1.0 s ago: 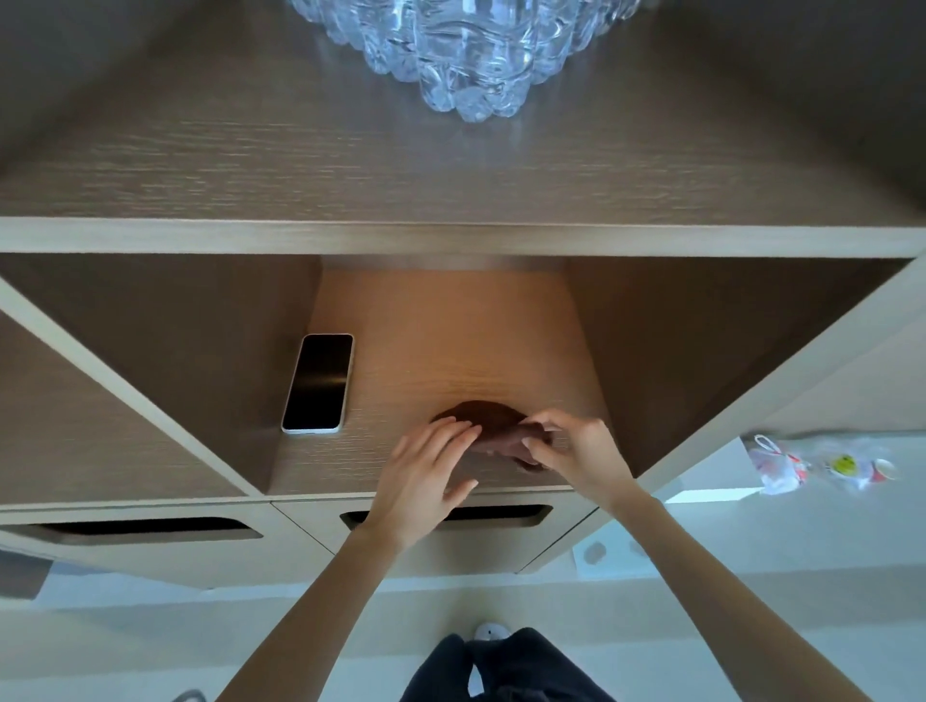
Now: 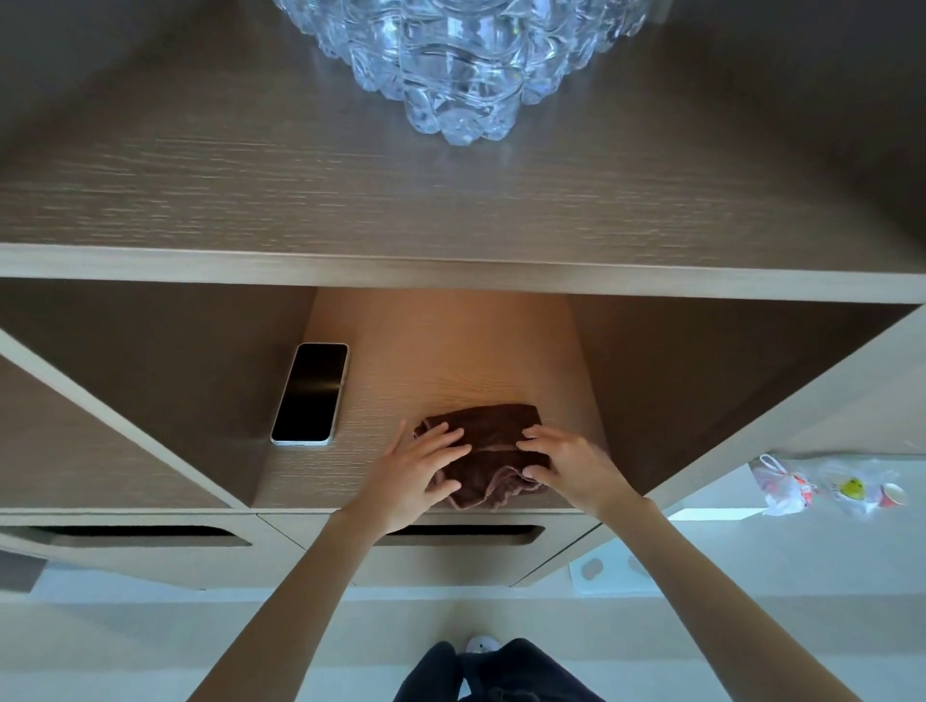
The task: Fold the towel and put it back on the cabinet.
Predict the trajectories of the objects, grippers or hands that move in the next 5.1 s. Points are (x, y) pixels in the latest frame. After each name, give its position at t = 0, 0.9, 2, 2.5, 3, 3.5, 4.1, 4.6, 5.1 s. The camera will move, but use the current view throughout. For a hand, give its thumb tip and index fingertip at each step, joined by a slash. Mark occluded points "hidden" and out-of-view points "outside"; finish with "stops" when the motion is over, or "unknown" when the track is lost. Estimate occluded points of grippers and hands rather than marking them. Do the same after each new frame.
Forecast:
dark brown towel: (486, 453) (483, 416) (456, 430) (462, 427) (463, 426) (480, 424) (480, 440) (485, 427) (488, 441)
left hand: (462, 480)/(470, 437) (429, 349)/(417, 341) (458, 482)/(434, 433) (459, 462)/(444, 422) (446, 453)/(449, 412) (441, 484)/(449, 444) (433, 487)/(435, 479) (444, 472)/(461, 433) (443, 459)/(446, 441)
right hand: (523, 466)/(513, 435) (536, 345)/(547, 330) (469, 423)/(472, 397) (525, 381)/(525, 382) (530, 402)/(532, 389) (532, 428)/(512, 407) (520, 494)/(517, 481) (520, 477)/(514, 439) (535, 461)/(524, 433)

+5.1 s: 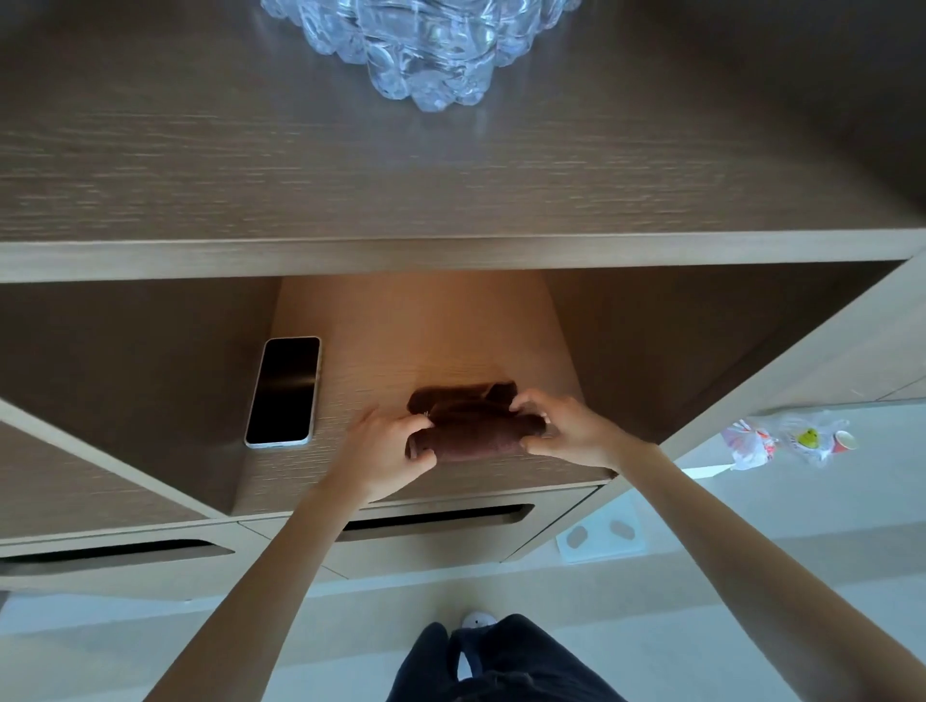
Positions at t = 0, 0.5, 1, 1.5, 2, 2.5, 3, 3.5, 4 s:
dark brown towel: (473, 426) (463, 402) (464, 417) (460, 420) (457, 422) (461, 421) (460, 422) (466, 421) (491, 412)
left hand: (429, 449)/(431, 429) (443, 432)/(447, 388) (417, 453)/(422, 444) (397, 414)/(393, 421) (400, 425)/(394, 425) (393, 379)/(389, 384) (419, 450)/(412, 439) (452, 476)/(444, 419) (475, 487)/(464, 429)
right hand: (522, 442)/(509, 415) (509, 429)/(495, 391) (503, 457)/(500, 439) (499, 436)/(494, 422) (499, 448)/(493, 428) (504, 386)/(494, 381) (506, 444)/(507, 428) (531, 451)/(486, 405) (525, 461)/(522, 423)

